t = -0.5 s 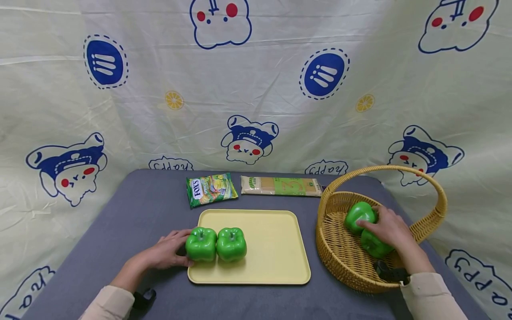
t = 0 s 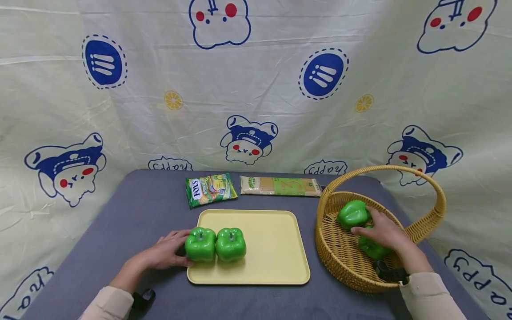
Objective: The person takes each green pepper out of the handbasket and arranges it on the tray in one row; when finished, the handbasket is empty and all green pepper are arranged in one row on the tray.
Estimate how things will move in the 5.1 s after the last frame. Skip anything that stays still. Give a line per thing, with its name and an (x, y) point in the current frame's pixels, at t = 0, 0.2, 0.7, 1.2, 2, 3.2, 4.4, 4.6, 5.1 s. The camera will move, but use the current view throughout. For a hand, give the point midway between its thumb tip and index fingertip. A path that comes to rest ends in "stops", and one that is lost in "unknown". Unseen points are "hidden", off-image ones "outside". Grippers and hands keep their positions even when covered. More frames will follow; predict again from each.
green bell pepper: (374, 244) (375, 244) (371, 242) (367, 243) (369, 243) (358, 244) (342, 237) (342, 240) (342, 243)
right hand: (366, 217) (364, 218) (369, 212) (364, 215) (362, 231) (352, 235) (347, 226) (344, 231) (341, 233)

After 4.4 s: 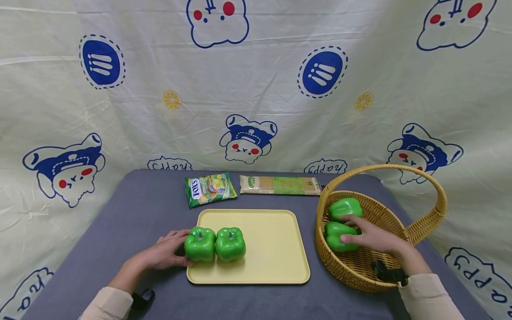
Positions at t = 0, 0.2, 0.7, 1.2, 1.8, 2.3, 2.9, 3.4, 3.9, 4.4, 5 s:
green bell pepper: (342, 236) (342, 239) (342, 242) (341, 238) (342, 226) (341, 222) (333, 225) (319, 231) (303, 237) (286, 240) (274, 242)
right hand: (346, 225) (344, 230) (340, 232) (342, 228) (347, 217) (346, 216) (340, 220) (328, 226) (313, 232) (296, 234) (282, 239)

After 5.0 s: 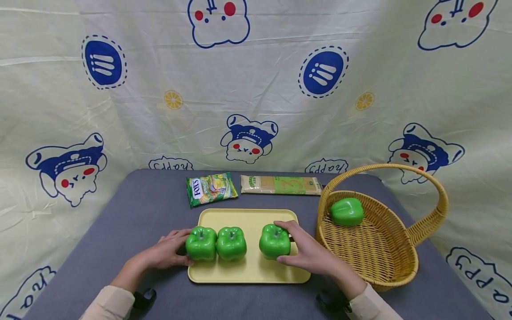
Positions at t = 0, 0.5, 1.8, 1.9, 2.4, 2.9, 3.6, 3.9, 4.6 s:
green bell pepper: (274, 242) (266, 244) stops
right hand: (283, 238) (275, 241) (273, 241) (274, 241) (284, 230) (301, 219) (334, 211) (348, 208) (362, 194)

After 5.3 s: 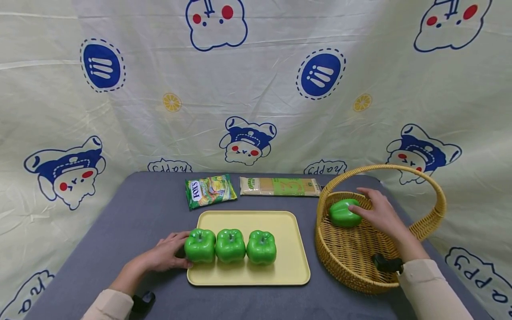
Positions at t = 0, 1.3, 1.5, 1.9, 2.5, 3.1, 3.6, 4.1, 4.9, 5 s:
right hand: (360, 195) (356, 206) (356, 207) (356, 209) (355, 213) (356, 214) (356, 204) (359, 200) (355, 206) (355, 206)

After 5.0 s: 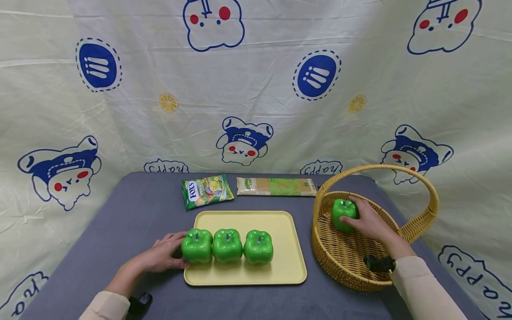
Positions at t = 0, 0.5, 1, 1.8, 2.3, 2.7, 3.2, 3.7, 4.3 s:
green bell pepper: (345, 215) (346, 212) (348, 203) (351, 199) (351, 205) (344, 213) (326, 226) (306, 235) (291, 241)
right hand: (351, 205) (351, 203) (355, 195) (359, 192) (359, 200) (350, 209) (333, 222) (313, 231) (298, 238)

